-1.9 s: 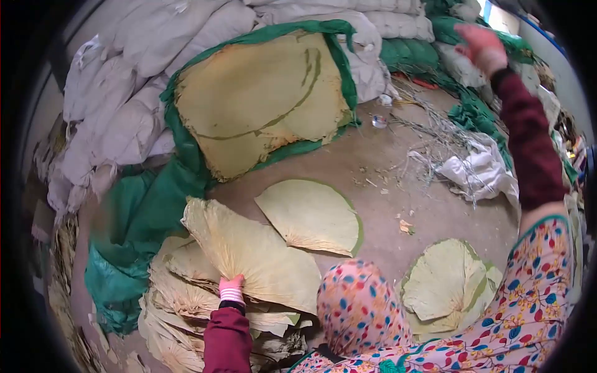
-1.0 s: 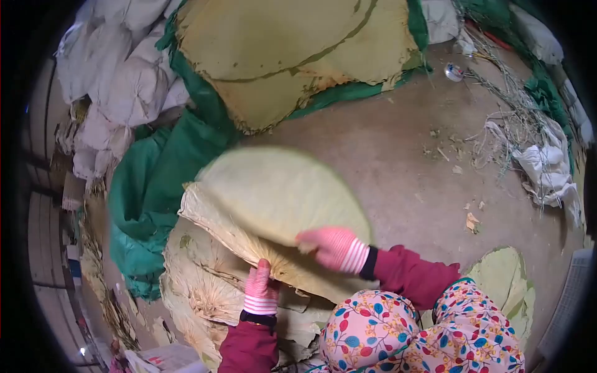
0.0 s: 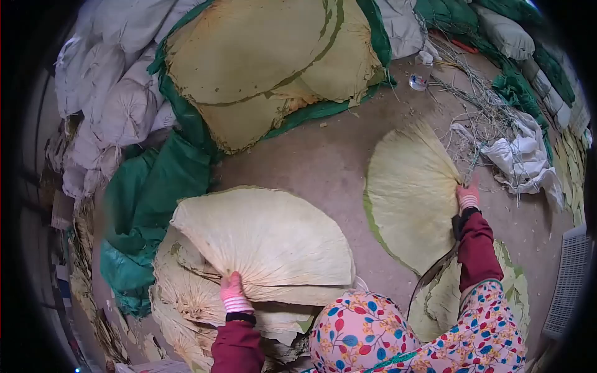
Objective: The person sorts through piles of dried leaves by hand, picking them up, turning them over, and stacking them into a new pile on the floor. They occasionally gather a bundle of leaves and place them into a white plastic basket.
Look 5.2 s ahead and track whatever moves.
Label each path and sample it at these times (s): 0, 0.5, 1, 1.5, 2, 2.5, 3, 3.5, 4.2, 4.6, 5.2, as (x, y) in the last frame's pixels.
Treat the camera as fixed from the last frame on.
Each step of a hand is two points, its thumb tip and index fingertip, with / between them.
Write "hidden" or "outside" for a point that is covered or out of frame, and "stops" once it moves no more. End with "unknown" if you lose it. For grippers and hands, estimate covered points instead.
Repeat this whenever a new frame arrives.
thin bunch of pale dried leaves: (266, 241) (267, 207) (288, 248) (289, 245) (292, 237) (399, 203) (410, 196) (410, 196) (410, 196) (410, 196) hidden
ribbed fan-shaped leaf: hidden (270, 203) (396, 195) (412, 201) (405, 197) hidden hidden hidden hidden hidden hidden
thick bundle of dried leaves: hidden hidden hidden hidden hidden (245, 246) (255, 233) (238, 201) (273, 179) (261, 210) (269, 199)
pale folded leaf: hidden hidden hidden hidden hidden hidden hidden hidden (267, 175) (351, 164) (404, 192)
left hand: (235, 272)/(231, 268) (296, 273)/(292, 258) (261, 278)/(253, 272) (257, 275)/(252, 272) (275, 261)/(273, 258) (231, 265)/(198, 260) (238, 260)/(222, 262) (251, 239)/(231, 237) (285, 250)/(262, 233) (248, 253)/(230, 236) (254, 236)/(246, 227)
right hand: (456, 184)/(471, 172) (290, 261)/(293, 236) (440, 180)/(447, 176) (451, 194)/(473, 192) (403, 210)/(415, 178) (430, 213)/(445, 201) (327, 234)/(332, 208) (269, 238)/(274, 202) (271, 229)/(271, 207) (397, 173)/(400, 164) (272, 251)/(273, 230)

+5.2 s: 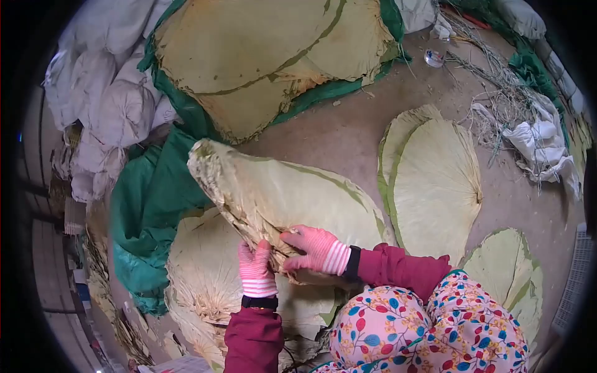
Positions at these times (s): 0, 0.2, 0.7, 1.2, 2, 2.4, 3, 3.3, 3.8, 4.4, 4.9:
thick bundle of dried leaves: (280, 205) (284, 203) (274, 236) (280, 218) (284, 207) (284, 206) (276, 238) stops
large brown-centered leaf: hidden (279, 194) (396, 172) (432, 182) (432, 182) (432, 182) (432, 182) (432, 182) (432, 182) (432, 182) hidden
yellowish folded leaf: hidden hidden hidden hidden hidden (289, 203) (294, 165) (332, 146) (315, 189) (357, 165) (436, 181)
ribbed fan-shaped leaf: hidden hidden hidden hidden hidden hidden hidden hidden hidden (296, 238) (302, 215)
left hand: (266, 245)/(256, 233) (280, 245)/(264, 232) (256, 266)/(235, 252) (267, 252)/(251, 237) (271, 246)/(256, 229) (274, 246)/(268, 232) (249, 261)/(240, 255) (227, 262)/(192, 249) (325, 257)/(298, 226) (269, 269)/(263, 261) (293, 254)/(306, 232)
right hand: (287, 261)/(288, 235) (294, 250)/(294, 237) (451, 181)/(460, 157) (335, 258)/(333, 216) (299, 270)/(302, 257) (301, 273)/(292, 240) (349, 188)/(342, 172) (342, 213)/(334, 203) (300, 243)/(296, 212) (422, 165)/(417, 166) (328, 259)/(316, 245)

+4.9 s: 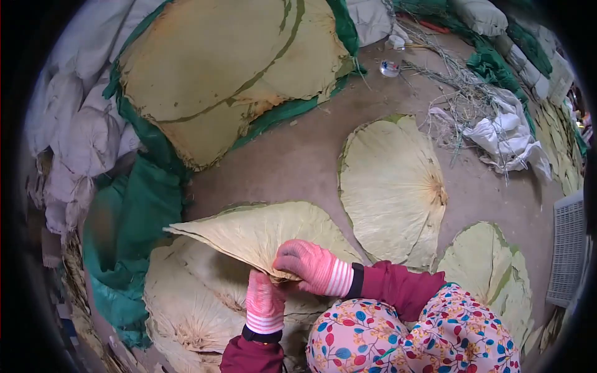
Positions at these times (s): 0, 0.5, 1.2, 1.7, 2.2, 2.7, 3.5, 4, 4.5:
thick bundle of dried leaves: (243, 270) (263, 259) (242, 242) (210, 289) (206, 300) (199, 325) (219, 340) (216, 346) (246, 361)
ribbed fan-shaped leaf: (266, 238) (389, 183) (396, 190) stops
small green-tipped leaf: hidden hidden hidden (249, 182) (263, 175) stops
small pale fan-shaped leaf: hidden hidden hidden hidden (245, 277) (335, 290) (467, 281) stops
left hand: (258, 278)/(269, 255) (239, 290)/(220, 294) (237, 277)/(224, 272) (210, 318)/(193, 313) (214, 326)/(210, 321) (201, 345)/(193, 338) (219, 361)/(199, 349) (217, 369)/(202, 357) (212, 353)/(206, 341)
right hand: (293, 279)/(279, 266) (436, 190)/(453, 181) (259, 298)/(255, 275) (259, 164)/(264, 143) (249, 334)/(237, 310) (438, 180)/(440, 162) (417, 362)/(417, 352) (417, 353)/(418, 344) unknown

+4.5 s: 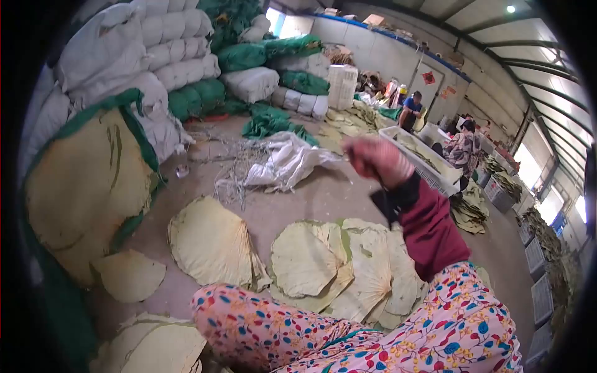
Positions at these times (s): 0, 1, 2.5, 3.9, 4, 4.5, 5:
thick bundle of dried leaves: (163, 350) (115, 331) (135, 298) (127, 327) (128, 331) (136, 344) (132, 336)
ribbed yellow-green leaf: hidden (113, 317) (214, 219) (175, 234) stops
olive folded leaf: hidden hidden hidden hidden (141, 341) (124, 270) (134, 268)
left hand: (150, 372)/(142, 367) (126, 358)/(118, 371) (134, 316)/(123, 319) (138, 344)/(138, 351) (139, 346)/(140, 353) (147, 360)/(146, 366) (147, 355)/(147, 361)
right hand: (357, 115)/(338, 121) (171, 263)/(166, 267) (242, 218)/(244, 222) (155, 349)/(139, 340) (157, 352)/(149, 349) (123, 261)/(120, 239) (155, 351)/(152, 352)

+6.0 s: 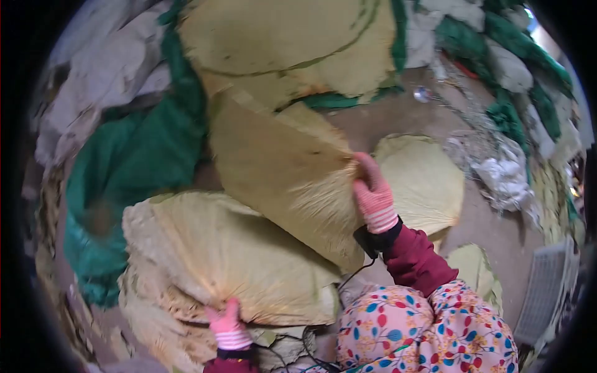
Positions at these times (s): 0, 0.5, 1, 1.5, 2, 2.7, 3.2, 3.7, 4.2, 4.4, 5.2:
thick bundle of dried leaves: (233, 256) (249, 272) (234, 267) (216, 272) (239, 271) (261, 262) (246, 266) (248, 255) (234, 277) (229, 268) hidden
broad ribbed leaf: (289, 177) (414, 203) (414, 203) (414, 203) (414, 203) (414, 203) hidden hidden hidden hidden hidden
small folded leaf: hidden (263, 267) (278, 192) (300, 166) hidden hidden hidden hidden hidden hidden hidden
wrinkled yellowish leaf: hidden hidden (245, 273) (224, 275) (302, 144) (319, 146) (412, 176) (420, 200) (420, 200) (420, 200) hidden
leaf with broad green border: hidden hidden hidden hidden hidden hidden hidden hidden hidden (244, 271) (420, 192)
left hand: (234, 300)/(214, 288) (253, 310)/(235, 297) (237, 307)/(221, 296) (261, 310)/(240, 296) (236, 307)/(216, 296) (250, 302)/(226, 294) (240, 305)/(227, 296) (256, 299)/(238, 285) (246, 300)/(235, 289) (253, 299)/(249, 286) (240, 305)/(223, 292)
right hand: (361, 188)/(359, 166) (335, 247)/(338, 210) (309, 182)/(300, 170) (250, 293)/(251, 281) (344, 149)/(347, 139) (346, 159)/(349, 154) (436, 195)/(451, 190) (276, 304)/(266, 281) (292, 274)/(279, 249) (276, 309)/(267, 290) (456, 199)/(462, 195)

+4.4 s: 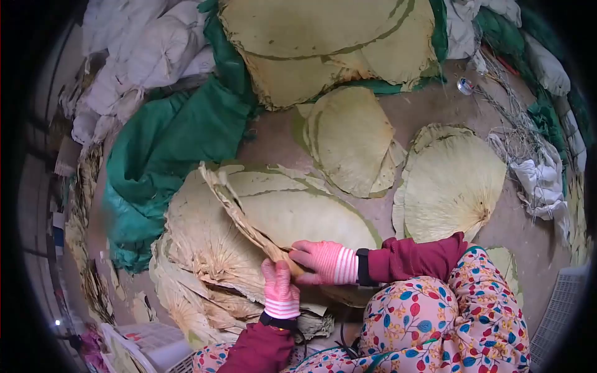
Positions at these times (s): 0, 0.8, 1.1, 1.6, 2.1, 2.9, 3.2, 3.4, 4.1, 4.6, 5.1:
leaf with broad green border: (275, 238) (456, 182) (460, 177) (334, 178) (272, 257) (326, 167) (326, 167) (326, 167) (326, 167) (326, 167) hidden
large pale folded leaf: hidden (282, 239) (265, 263) (218, 300) (228, 302) (229, 295) (222, 284) (215, 265) (455, 178) (435, 265) (435, 265)
small wrinkled leaf: hidden hidden hidden hidden hidden hidden hidden (267, 290) (266, 284) (260, 277) (338, 167)
left hand: (279, 264)/(278, 254) (266, 273)/(253, 259) (259, 285)/(249, 273) (231, 314)/(215, 299) (245, 305)/(234, 292) (245, 303)/(239, 293) (248, 302)/(246, 295) (257, 306)/(243, 295) (257, 305)/(246, 289) (251, 316)/(245, 295) (228, 316)/(225, 299)
right hand: (300, 277)/(295, 258) (490, 194)/(497, 191) (500, 168)/(500, 159) (407, 166)/(405, 154) (311, 298)/(297, 292) (284, 274)/(283, 226) (264, 315)/(259, 299) (310, 241)/(306, 233) (507, 189)/(516, 181) (305, 295)/(307, 274) (372, 159)/(396, 144)

